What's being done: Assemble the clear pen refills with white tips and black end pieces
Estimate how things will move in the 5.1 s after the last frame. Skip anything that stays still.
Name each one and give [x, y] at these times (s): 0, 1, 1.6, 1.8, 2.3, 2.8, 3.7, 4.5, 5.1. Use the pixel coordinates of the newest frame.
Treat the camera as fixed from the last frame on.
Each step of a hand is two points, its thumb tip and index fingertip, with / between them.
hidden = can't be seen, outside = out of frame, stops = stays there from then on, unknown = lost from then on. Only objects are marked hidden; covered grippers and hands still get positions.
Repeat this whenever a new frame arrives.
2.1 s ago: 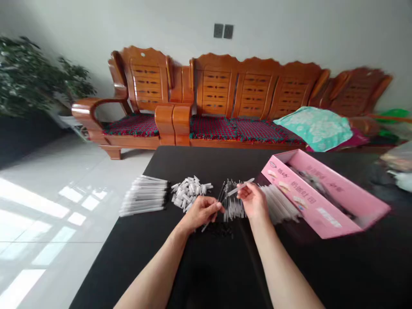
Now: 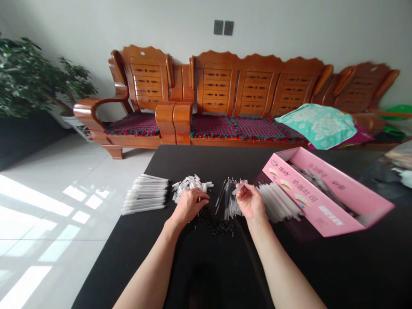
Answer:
translucent pen barrel: [239, 187] [231, 188] [230, 188] [230, 188] [230, 189] [230, 188] [230, 188] [230, 188] [238, 192]
left hand: [207, 200]/[211, 200] [216, 195]/[215, 193] [217, 195]/[213, 196] [218, 196]/[213, 197] [218, 197]/[214, 195] [217, 195]/[213, 200] [218, 196]/[214, 195] [218, 197]/[215, 202] [191, 187]/[193, 186]
right hand: [244, 183]/[244, 182] [237, 185]/[237, 184] [237, 185]/[236, 184] [236, 185]/[237, 184] [235, 184]/[236, 186] [235, 184]/[236, 187] [235, 184]/[236, 186] [235, 184]/[236, 186] [238, 183]/[242, 174]

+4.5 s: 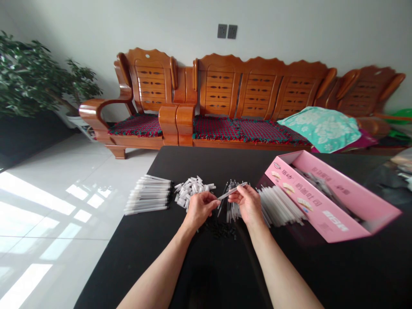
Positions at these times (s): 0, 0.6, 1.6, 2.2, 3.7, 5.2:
translucent pen barrel: [232, 191] [240, 194] [238, 191] [234, 192] [147, 187] hidden
left hand: [221, 199]/[217, 205] [193, 189]/[196, 188] [216, 197]/[214, 198] [219, 198]/[217, 203] [129, 185]/[135, 183] [219, 204]/[218, 204]
right hand: [237, 187]/[239, 189] [241, 186]/[245, 176] [231, 192]/[231, 191] [229, 193]/[229, 192] [234, 188]/[230, 188] [260, 202]/[258, 201]

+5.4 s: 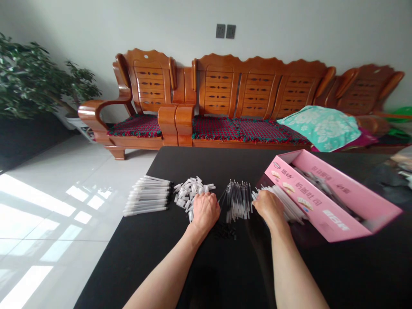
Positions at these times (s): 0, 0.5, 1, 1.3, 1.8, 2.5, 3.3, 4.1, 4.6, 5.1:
translucent pen barrel: hidden [260, 212] [251, 189] [256, 183] [256, 183] [243, 188] [245, 187] [234, 190] stops
thin pen refill: [222, 194] [215, 185] [222, 189] [226, 194] [230, 194] hidden hidden hidden hidden hidden
left hand: [216, 203]/[216, 205] [208, 192]/[208, 194] [215, 198]/[216, 196] [217, 202]/[219, 201] [218, 204]/[221, 203] [214, 193]/[213, 187] [215, 205]/[218, 203] [222, 199]/[217, 196] [222, 199]/[217, 196] [221, 198]/[218, 206]
right hand: [256, 201]/[258, 201] [257, 198]/[258, 201] [255, 184]/[253, 183] [264, 183]/[265, 180] [264, 182]/[266, 181] [245, 186]/[245, 185] [248, 185]/[248, 184] [236, 189]/[238, 188] stops

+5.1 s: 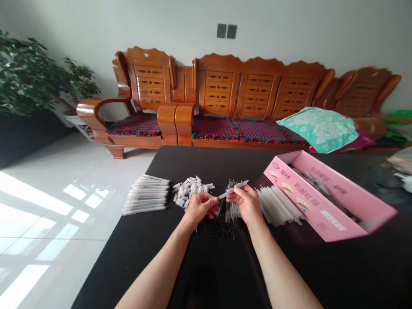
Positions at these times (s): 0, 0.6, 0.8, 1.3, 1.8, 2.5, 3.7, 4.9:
small black pen tip: [218, 198] [218, 198] [218, 198] [218, 198] [217, 198] hidden [232, 182] [216, 194]
left hand: [221, 198]/[218, 206] [221, 199]/[218, 199] [218, 195]/[218, 204] [219, 196]/[218, 205] [221, 198]/[217, 200] [218, 194]/[218, 205] [201, 194]/[201, 196] [206, 189]/[204, 192]

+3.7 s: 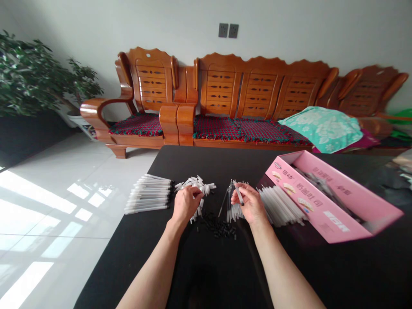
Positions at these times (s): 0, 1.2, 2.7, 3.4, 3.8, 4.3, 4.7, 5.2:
translucent pen barrel: [239, 194] [236, 191] [227, 196] [138, 184] [147, 185] hidden hidden hidden
small black pen tip: [234, 182] [217, 194] hidden hidden hidden hidden hidden hidden
left hand: [202, 194]/[203, 196] [207, 189]/[206, 192] [221, 198]/[222, 203] [124, 186]/[131, 184] [129, 186]/[135, 184] [129, 182]/[133, 176] [152, 177]/[156, 171] [159, 178]/[162, 171]
right hand: [240, 188]/[237, 185] [234, 190]/[233, 189] [234, 190]/[233, 192] [237, 186]/[232, 185] [242, 184]/[237, 183] [261, 197]/[260, 200] [258, 199]/[261, 200] [256, 199]/[259, 201]

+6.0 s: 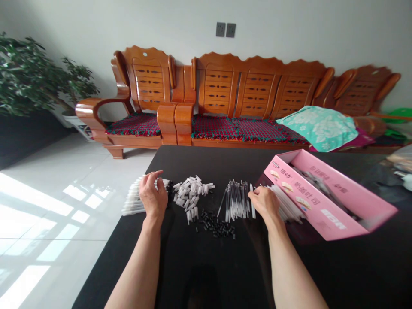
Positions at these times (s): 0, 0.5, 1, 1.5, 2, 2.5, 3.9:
left hand: [160, 179]/[163, 172] [161, 179]/[164, 172] [161, 179]/[165, 172] [162, 179]/[165, 172] [163, 179]/[167, 173] [175, 182]/[178, 177] [184, 185]/[186, 182]
right hand: [252, 192]/[253, 196] [252, 194]/[254, 199] [253, 194]/[255, 200] [253, 195]/[254, 200] [252, 195]/[255, 200] [251, 195]/[253, 200] [235, 217]/[236, 223]

